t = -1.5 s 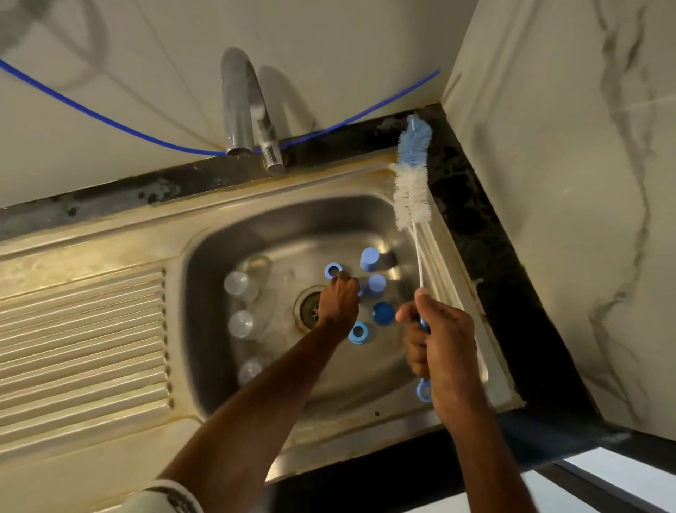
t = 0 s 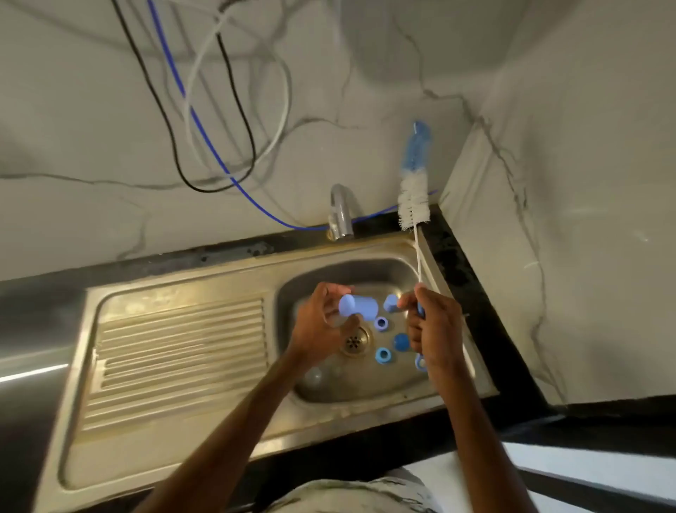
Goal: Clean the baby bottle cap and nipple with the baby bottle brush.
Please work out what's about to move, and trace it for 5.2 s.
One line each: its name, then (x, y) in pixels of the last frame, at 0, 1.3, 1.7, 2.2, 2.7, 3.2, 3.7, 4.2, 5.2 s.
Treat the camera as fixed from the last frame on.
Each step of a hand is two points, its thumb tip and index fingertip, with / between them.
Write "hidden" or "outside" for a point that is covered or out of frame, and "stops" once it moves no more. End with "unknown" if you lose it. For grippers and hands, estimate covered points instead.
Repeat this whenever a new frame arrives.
blue and white bottle brush: (416, 235) (308, 291) (317, 280) (320, 288) (314, 298) (309, 299) (313, 286) (306, 291) (310, 294)
light blue bottle cap: (358, 307) (197, 204) (227, 200) (252, 210) (231, 207) (231, 207) (245, 209) (233, 215) (249, 209)
left hand: (360, 317)/(346, 296) (190, 192)/(228, 192) (230, 187)/(257, 196) (245, 195)/(279, 203) (227, 196)/(262, 197) (223, 200)/(256, 196) (244, 201)/(263, 202) (226, 204)/(248, 208) (249, 201)/(276, 204)
right hand: (421, 286)/(400, 308) (345, 337)/(336, 354) (357, 323)/(352, 339) (355, 331)/(358, 368) (349, 340)/(361, 380) (346, 356)/(371, 377) (346, 326)/(363, 367) (344, 333)/(362, 363) (339, 339)/(349, 364)

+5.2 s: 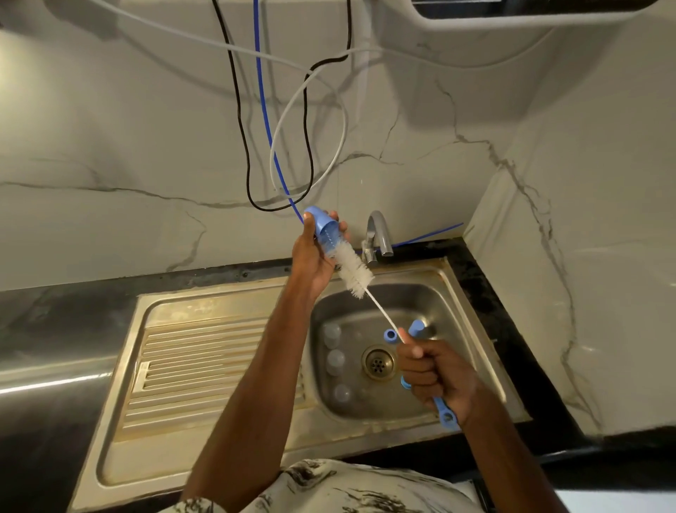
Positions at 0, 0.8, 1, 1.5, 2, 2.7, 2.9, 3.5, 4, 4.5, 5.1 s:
blue and white bottle brush: (369, 293) (352, 288) (357, 286) (360, 289) (360, 291) (373, 299) (375, 298) (387, 301) (363, 289) (356, 281) (361, 265)
light blue bottle cap: (319, 219) (296, 222) (297, 224) (303, 219) (306, 220) (313, 219) (315, 218) (304, 230) (321, 244) (320, 242) (333, 247)
left hand: (316, 215)/(334, 220) (292, 217)/(306, 225) (295, 218)/(307, 223) (301, 215)/(309, 221) (302, 217)/(310, 222) (307, 217)/(315, 219) (308, 214)/(320, 220) (301, 220)/(307, 225) (314, 235)/(334, 236) (314, 232)/(330, 233) (329, 237)/(340, 241)
right hand: (394, 335)/(405, 356) (405, 334)/(395, 363) (398, 342)/(406, 339) (404, 343)/(409, 339) (397, 341)/(405, 349) (406, 340)/(391, 357) (403, 338)/(396, 355) (414, 340)/(410, 368) (384, 333)/(369, 328) (378, 322)/(363, 324) (377, 303)/(363, 304)

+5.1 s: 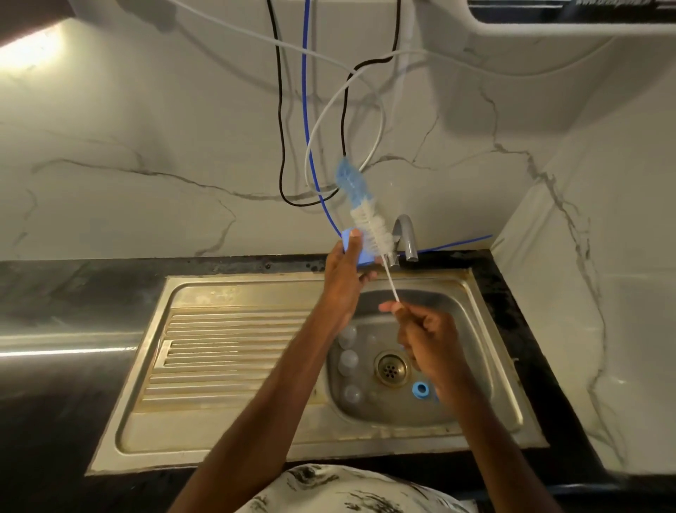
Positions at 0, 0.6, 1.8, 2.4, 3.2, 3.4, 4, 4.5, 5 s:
blue and white bottle brush: (387, 267) (390, 277) (385, 267) (387, 280) (393, 279) (401, 262) (394, 275) (396, 275) (408, 271)
light blue bottle cap: (360, 246) (359, 250) (366, 257) (353, 246) (362, 248) (379, 255) (366, 248) (357, 238) (379, 260)
left hand: (357, 236)/(367, 242) (350, 240)/(365, 243) (360, 247)/(375, 251) (355, 237)/(368, 242) (363, 239)/(372, 242) (373, 244)/(385, 249) (353, 234)/(370, 241) (364, 237)/(368, 243) (386, 262)/(380, 249)
right hand: (400, 306)/(386, 306) (404, 324)/(387, 327) (398, 311)/(383, 313) (402, 328)/(387, 330) (405, 330)/(389, 330) (411, 308)/(396, 308) (404, 328)/(388, 326) (409, 325)/(393, 325) (417, 319)/(403, 321)

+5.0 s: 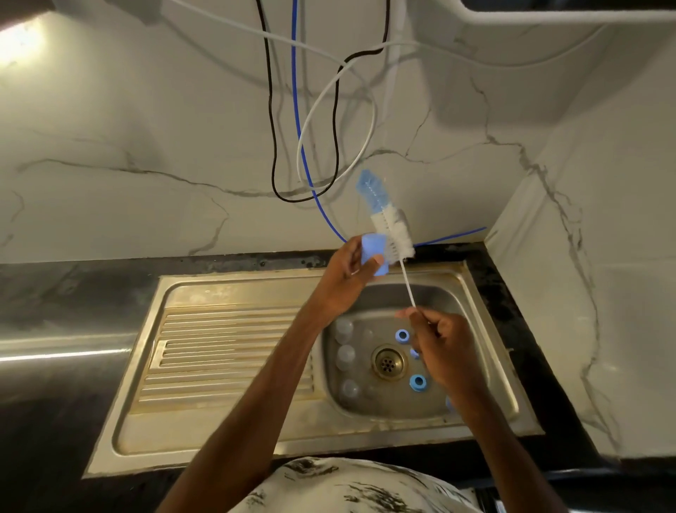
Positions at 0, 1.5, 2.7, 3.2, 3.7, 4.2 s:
blue and white bottle brush: (402, 264) (389, 264) (398, 260) (387, 270) (394, 258) (376, 271)
light blue bottle cap: (374, 254) (359, 251) (372, 258) (353, 255) (368, 264) (340, 256)
left hand: (381, 256)/(374, 242) (368, 263)/(359, 235) (380, 268)/(368, 240) (363, 263)/(349, 236) (380, 270)/(366, 249) (347, 247)/(359, 249)
right hand: (413, 311)/(399, 314) (402, 306)/(392, 311) (411, 302)/(400, 308) (404, 309)/(392, 317) (410, 297)/(397, 305) (392, 313)/(380, 318)

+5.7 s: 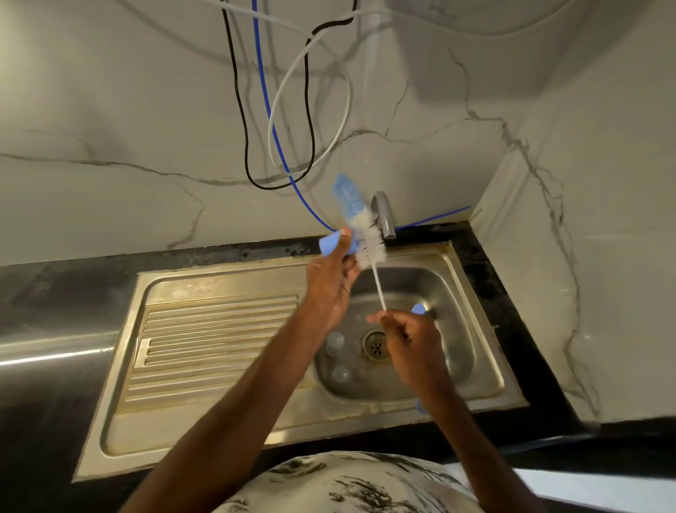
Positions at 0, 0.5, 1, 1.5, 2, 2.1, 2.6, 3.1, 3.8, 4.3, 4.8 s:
blue and white bottle brush: (375, 270) (439, 273) (477, 288) (475, 294) (473, 291) (471, 291) (462, 296) (436, 299) (429, 328) (419, 250) (346, 249)
light blue bottle cap: (337, 244) (397, 291) (421, 317) (429, 325) stops
clear baby bottle: (340, 373) hidden hidden hidden hidden hidden hidden hidden (349, 387) (331, 324) (321, 245)
left hand: (350, 237)/(354, 240) (405, 286)/(410, 293) (425, 326)/(420, 314) (421, 333)/(423, 317) (429, 334)/(426, 319) (427, 335)/(425, 318) (423, 334)/(420, 317) (367, 365)/(370, 347) (362, 379)/(357, 357) (345, 320)/(337, 309) (308, 216)/(325, 224)
right hand: (385, 316)/(372, 317) (446, 308)/(435, 320) (480, 318)/(468, 321) (477, 321)/(466, 323) (475, 316)/(465, 316) (474, 317)/(463, 317) (465, 321)/(454, 322) (433, 326)/(423, 330) (424, 361)/(414, 364) (420, 295)/(406, 292) (377, 290)/(365, 294)

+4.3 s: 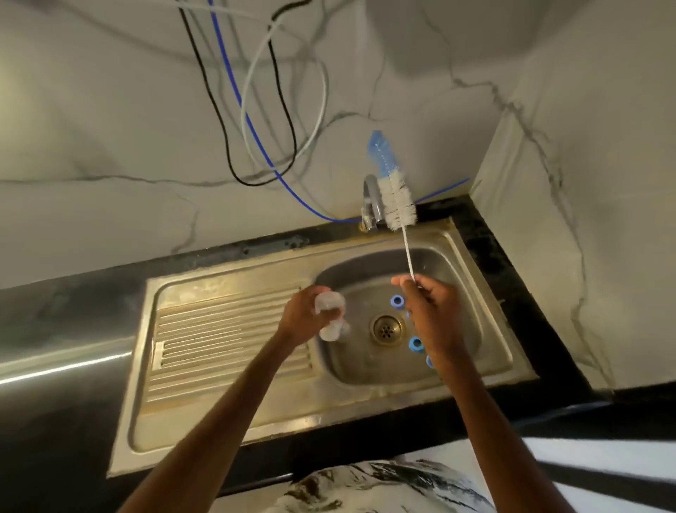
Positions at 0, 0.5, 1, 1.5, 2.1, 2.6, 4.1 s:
blue and white bottle brush: (406, 234) (331, 240) (343, 264) (344, 266) (317, 275) (314, 259) (327, 272)
clear baby bottle: (330, 314) (308, 238) (255, 180) (260, 179) (254, 198) (264, 204) (273, 208)
left hand: (342, 309)/(334, 298) (292, 210)/(312, 216) (237, 157)/(269, 173) (260, 159)/(273, 173) (244, 179)/(269, 198) (259, 189)/(277, 199) (257, 202)/(283, 207)
right hand: (410, 279)/(396, 277) (366, 278)/(355, 283) (376, 300)/(365, 295) (378, 298)/(366, 296) (353, 307)/(333, 322) (350, 304)/(342, 317) (363, 306)/(380, 336)

